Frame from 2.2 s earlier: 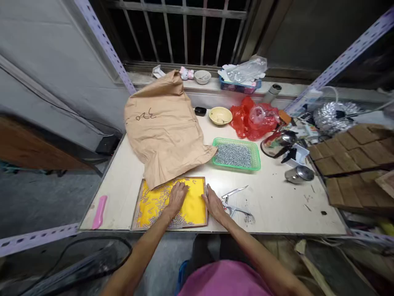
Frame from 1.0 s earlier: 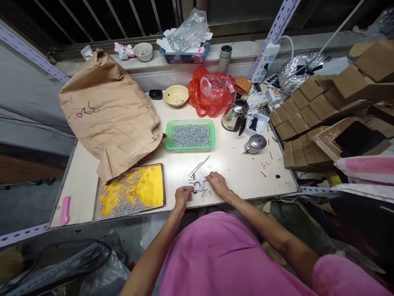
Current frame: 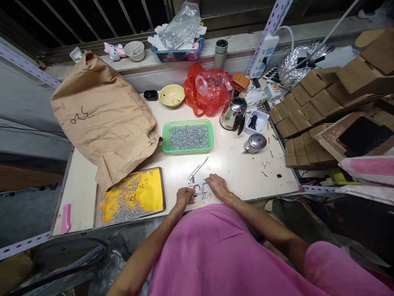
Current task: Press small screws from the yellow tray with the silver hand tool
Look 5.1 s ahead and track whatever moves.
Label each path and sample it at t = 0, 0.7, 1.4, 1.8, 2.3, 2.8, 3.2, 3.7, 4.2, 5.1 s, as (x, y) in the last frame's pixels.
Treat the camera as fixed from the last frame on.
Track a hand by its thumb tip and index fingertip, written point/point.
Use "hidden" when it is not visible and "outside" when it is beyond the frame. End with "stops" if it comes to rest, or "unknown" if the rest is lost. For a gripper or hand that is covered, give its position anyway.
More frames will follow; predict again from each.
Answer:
silver hand press pliers: (197, 180) (198, 182) (204, 179) (207, 177) (206, 176) (195, 178) (192, 182) (191, 186) (191, 184) (195, 180)
left hand: (196, 190)/(194, 192) (199, 191)/(195, 194) (204, 187)/(204, 177) (208, 182)/(206, 177) (206, 179)/(205, 176) (210, 200)/(211, 186) (206, 210)/(208, 202) (141, 188)/(144, 185) (152, 182)/(154, 183) (193, 191)/(190, 193)
right hand: (211, 182)/(207, 182) (206, 185)/(198, 165) (208, 184)/(203, 171) (209, 183)/(209, 175) (208, 180)/(209, 174) (209, 166)/(208, 167) (193, 189)/(193, 189) (183, 190)/(182, 193) (195, 174)/(192, 171) (208, 184)/(206, 184)

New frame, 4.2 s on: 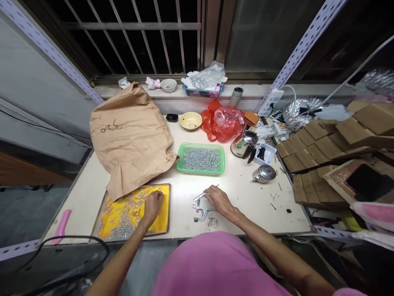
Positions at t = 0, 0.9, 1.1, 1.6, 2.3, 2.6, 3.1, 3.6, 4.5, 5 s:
silver hand press pliers: (203, 205) (205, 201) (205, 201) (205, 201) (205, 202) (207, 202) (213, 200) (213, 201) (205, 215) hidden
left hand: (164, 196)/(164, 198) (202, 213)/(199, 215) (201, 213)/(199, 215) (201, 213)/(199, 215) (202, 213)/(199, 216) (206, 209)/(205, 207) (214, 206)/(213, 199) (213, 202)/(213, 202) (212, 240)/(214, 238) unknown
right hand: (208, 194)/(205, 191) (218, 208)/(215, 208) (218, 208)/(216, 208) (220, 206)/(216, 207) (214, 207)/(211, 190) (214, 206)/(212, 195) (216, 206)/(215, 198) (218, 201)/(217, 200) (208, 227)/(201, 229) unknown

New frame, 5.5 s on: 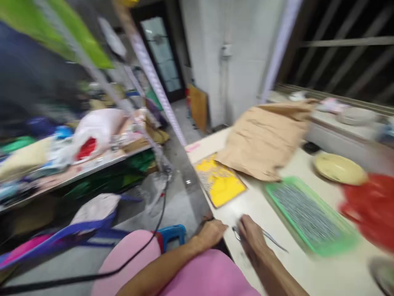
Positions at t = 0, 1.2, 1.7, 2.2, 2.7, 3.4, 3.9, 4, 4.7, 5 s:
silver hand press pliers: hidden (254, 224) (262, 224) (264, 225) (266, 225) (270, 231) (274, 237) (274, 237) (263, 220) (261, 220)

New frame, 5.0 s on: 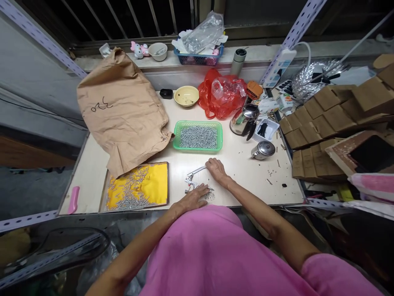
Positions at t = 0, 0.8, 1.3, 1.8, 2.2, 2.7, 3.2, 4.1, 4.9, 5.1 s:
silver hand press pliers: (195, 178) (191, 183) (191, 181) (194, 180) (195, 179) (196, 178) (196, 178) (194, 181) (204, 177) (204, 176)
left hand: (206, 201)/(210, 191) (141, 178)/(142, 177) (144, 172)/(145, 174) unknown
right hand: (209, 167)/(207, 168) (188, 188)/(187, 190) (196, 170)/(195, 167) (206, 187)/(203, 187) (209, 183)/(204, 184) (210, 183)/(205, 183) (205, 186)/(201, 174) (205, 182)/(202, 171) (208, 177)/(208, 175) (208, 177)/(208, 176)

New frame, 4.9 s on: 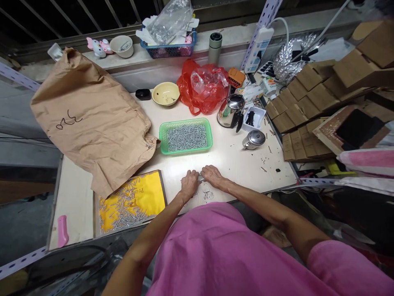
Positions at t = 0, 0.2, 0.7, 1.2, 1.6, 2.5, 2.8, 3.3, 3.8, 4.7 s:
silver hand press pliers: (199, 178) (199, 178) (189, 181) (188, 185) (188, 183) (189, 184) (191, 181) (191, 180) (191, 181) (197, 178)
left hand: (200, 182)/(199, 178) (199, 181)/(199, 179) (203, 194)/(206, 190) (198, 210)/(200, 208) (162, 212)/(162, 216) (173, 195)/(172, 198) (187, 191)/(186, 195) (188, 193)/(185, 196) (188, 193)/(185, 197) (198, 185)/(197, 172)
right hand: (204, 178)/(203, 176) (204, 178)/(203, 177) (206, 173)/(204, 171) (190, 190)/(189, 192) (186, 194)/(185, 195) (202, 190)/(200, 187) (206, 182)/(203, 182) (206, 182)/(203, 182) (201, 185)/(196, 170) (202, 184)/(199, 171)

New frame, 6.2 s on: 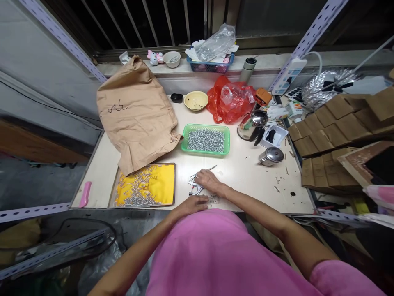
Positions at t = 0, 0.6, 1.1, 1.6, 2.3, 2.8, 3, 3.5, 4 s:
silver hand press pliers: (198, 183) (193, 184) (195, 183) (199, 178) (200, 179) (200, 178) (200, 179) (199, 181) (206, 178)
left hand: (206, 207)/(209, 202) (148, 179)/(151, 180) (154, 168)/(156, 170) (193, 186)/(192, 189) (196, 186)/(193, 190) (197, 187)/(193, 191) (196, 187)/(194, 191) (193, 186)/(192, 191) (206, 185)/(208, 173)
right hand: (200, 182)/(198, 182) (188, 180)/(185, 181) (207, 184)/(204, 180) (214, 186)/(209, 185) (216, 185)/(210, 184) (210, 185)/(208, 180) (209, 187)/(205, 167) (209, 184)/(208, 174) (213, 186)/(211, 171)

